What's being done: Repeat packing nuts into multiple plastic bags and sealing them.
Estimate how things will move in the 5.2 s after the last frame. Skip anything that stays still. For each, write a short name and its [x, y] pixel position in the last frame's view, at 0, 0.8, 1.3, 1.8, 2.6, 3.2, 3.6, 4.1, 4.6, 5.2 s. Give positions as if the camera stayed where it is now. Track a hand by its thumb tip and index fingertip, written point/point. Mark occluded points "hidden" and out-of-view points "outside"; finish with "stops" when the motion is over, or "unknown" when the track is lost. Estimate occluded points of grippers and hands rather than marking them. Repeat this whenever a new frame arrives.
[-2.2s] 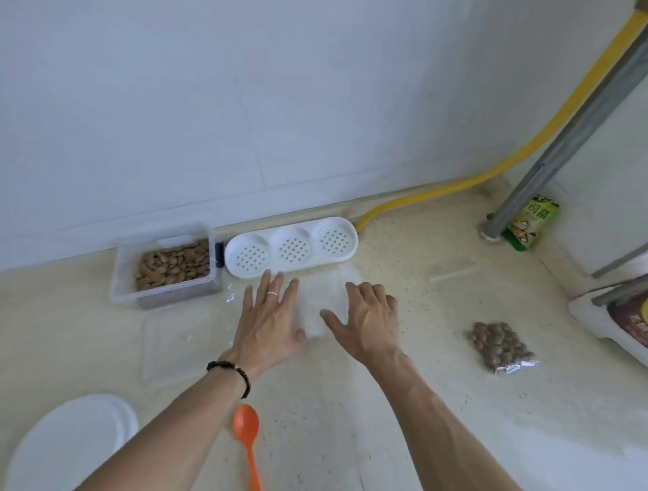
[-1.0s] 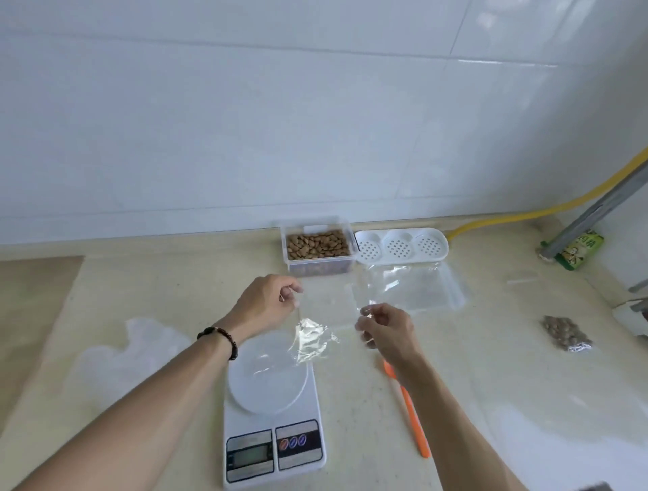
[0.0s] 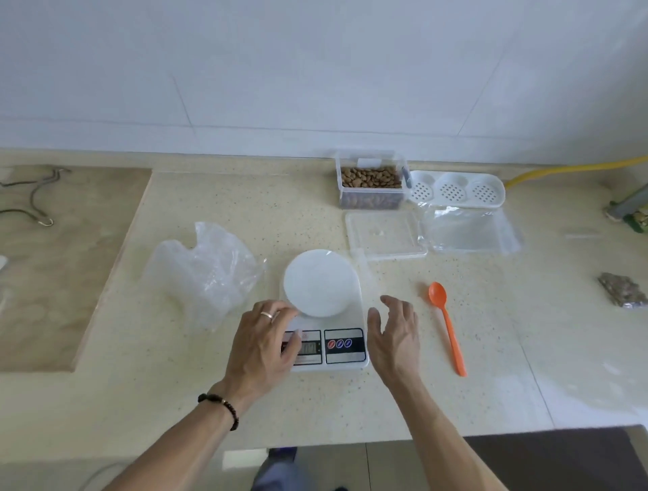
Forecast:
orange plastic spoon: [447, 323] [447, 323] [447, 323] [447, 323] [403, 259] [394, 220] [411, 196] [382, 177] [393, 166] [398, 175]
clear zip plastic bag: [320, 282] [320, 282] [320, 282] [320, 282] [320, 282] [352, 244] [367, 225] [358, 199] [345, 172] [338, 178]
left hand: [297, 330]/[294, 315] [302, 374]/[283, 324] [300, 375]/[284, 328] [385, 332]/[377, 293] [345, 256]/[340, 237] [337, 218]/[343, 230] [332, 206]/[342, 216] [371, 227]/[356, 160] [352, 194]/[343, 157] [350, 188]/[338, 157]
right hand: [374, 310]/[381, 300] [348, 370]/[349, 343] [349, 376]/[352, 342] [445, 346]/[461, 329] [390, 267]/[394, 272] [385, 241]/[380, 239] [414, 217]/[406, 219] [374, 197]/[370, 194] [400, 178]/[394, 187] [411, 165]/[412, 164]

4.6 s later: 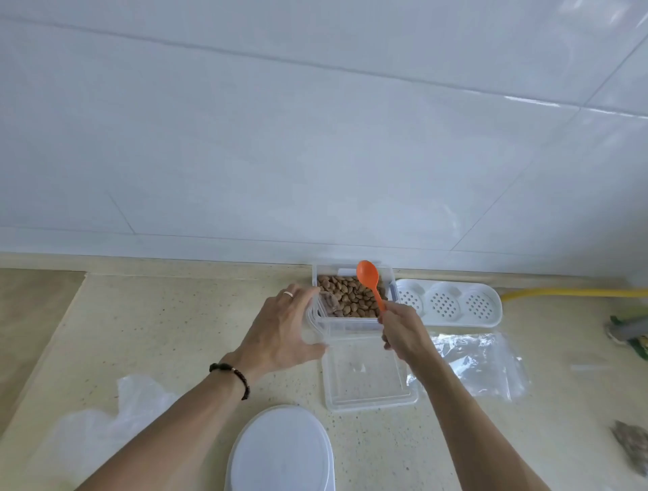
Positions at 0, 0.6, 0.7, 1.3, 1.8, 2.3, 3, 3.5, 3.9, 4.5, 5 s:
orange plastic spoon: [379, 299] [385, 305] [375, 307] [398, 290] [367, 284] [381, 300] [385, 284] [375, 276] [385, 303] [384, 300] [357, 280]
clear zip plastic bag: [320, 312] [313, 313] [314, 313] [324, 297] [325, 296] [310, 297] [323, 292] [327, 293] [311, 289] [316, 296] [317, 295]
left hand: [328, 345]/[319, 289] [326, 333]/[314, 283] [328, 332]/[315, 282] [338, 311]/[316, 264] [340, 311]/[326, 269] [327, 314]/[306, 265] [337, 308]/[315, 261] [343, 305]/[320, 259] [327, 305]/[307, 260] [330, 314]/[311, 266] [334, 309]/[315, 263]
right hand: [387, 316]/[380, 328] [400, 296]/[402, 295] [391, 301]/[391, 300] [424, 290]/[422, 288] [385, 277]/[384, 280] [397, 293]/[393, 293] [419, 290]/[416, 287] [399, 267]/[401, 253] [403, 292]/[403, 282] [414, 301]/[418, 296] [372, 270]/[373, 249]

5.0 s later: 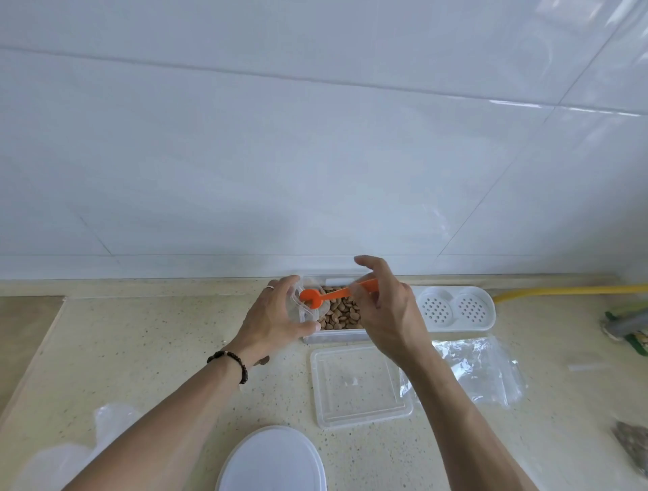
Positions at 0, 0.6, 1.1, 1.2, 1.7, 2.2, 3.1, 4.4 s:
orange plastic spoon: [339, 294] [348, 291] [373, 315] [364, 316] [367, 312] [342, 292] outside hidden
clear zip plastic bag: [303, 309] [307, 308] [300, 305] [298, 306] [299, 308] [302, 303] [390, 415] [308, 474]
left hand: [320, 323]/[299, 275] [322, 322]/[298, 274] [315, 323]/[292, 273] [314, 324]/[291, 273] [315, 327]/[292, 276] [323, 319]/[298, 267] [423, 460]/[405, 368] [290, 451]/[297, 450]
right hand: [355, 282]/[355, 260] [366, 285]/[368, 262] [390, 302]/[393, 292] [380, 304]/[381, 298] [395, 311]/[394, 310] [361, 283]/[359, 283] outside [396, 476]/[381, 454]

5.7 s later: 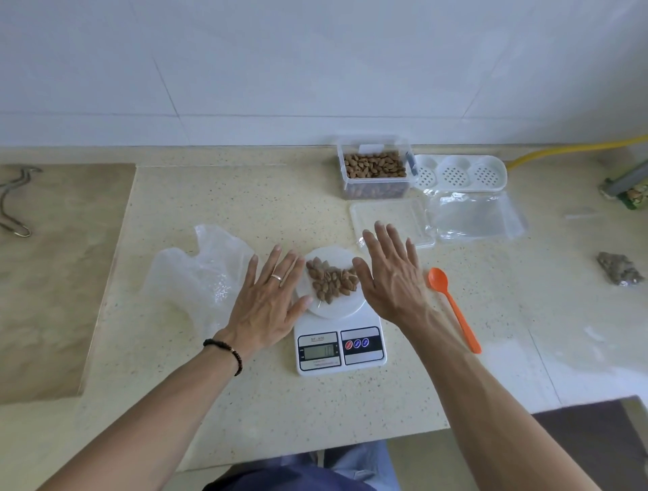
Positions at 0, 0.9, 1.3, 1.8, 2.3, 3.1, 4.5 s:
clear zip plastic bag: [336, 277] [365, 278] [360, 245] [385, 186] [384, 197] [391, 199] [548, 201]
left hand: [308, 292]/[297, 259] [393, 231]/[378, 216] [388, 189]/[380, 203] [395, 138]/[389, 154] [404, 156]/[397, 170] [418, 163]/[417, 171] [554, 159]/[554, 170]
right hand: [358, 256]/[367, 228] [420, 272]/[423, 270] [412, 234]/[407, 239] [427, 182]/[424, 192] [418, 176]/[416, 181] [432, 176]/[432, 186] [600, 179]/[589, 185]

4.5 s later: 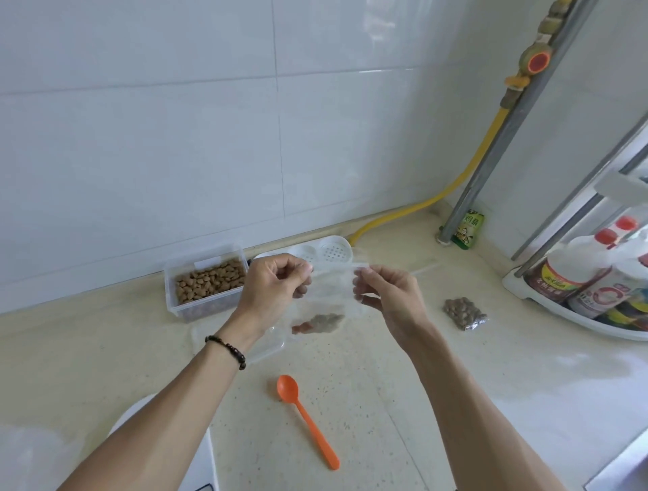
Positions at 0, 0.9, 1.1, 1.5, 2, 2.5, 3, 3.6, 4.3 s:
clear zip plastic bag: [326, 301] [423, 312] [418, 320] [408, 309] [424, 312] stops
clear zip plastic bag: hidden hidden hidden hidden [346, 291] [330, 298] [281, 313] [159, 435] [143, 444]
left hand: [310, 266]/[312, 276] [392, 282]/[388, 292] [396, 296]/[385, 275] [405, 315]/[396, 295] [335, 310]/[320, 276] [303, 307]/[308, 281] [255, 292]/[263, 282] [128, 398]/[139, 395] outside/[102, 488]
right hand: [360, 271]/[353, 277] [455, 324]/[459, 318] [446, 324]/[457, 312] [419, 334]/[423, 320] [363, 293]/[373, 281] [353, 290]/[362, 275] [311, 284]/[307, 273] [204, 391]/[213, 379] [186, 469]/[208, 432]

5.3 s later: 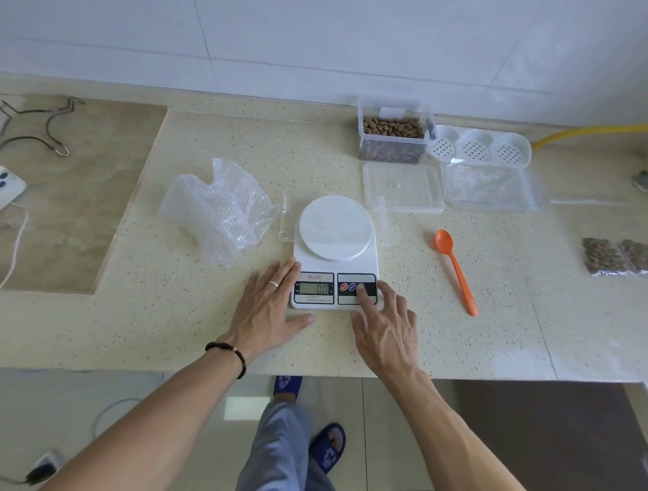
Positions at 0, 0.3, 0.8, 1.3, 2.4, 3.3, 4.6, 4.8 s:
orange plastic spoon: [457, 268] [457, 268] [457, 268] [455, 266] [428, 158] [439, 130] [431, 121] [433, 119]
clear zip plastic bag: [335, 225] [335, 225] [335, 225] [335, 225] [374, 177] [389, 143] [361, 116] [358, 117]
left hand: [314, 314]/[294, 258] [314, 313]/[294, 258] [353, 275]/[341, 220] [416, 247]/[412, 211] [353, 156]/[364, 167] [398, 178]/[398, 103] [377, 138]/[357, 99] [374, 138]/[352, 100]
right hand: [357, 314]/[361, 290] [359, 321]/[363, 291] [404, 278]/[417, 259] [462, 269]/[466, 269] [411, 173]/[406, 171] [410, 145]/[407, 145] [438, 120]/[430, 115] [451, 113]/[458, 107]

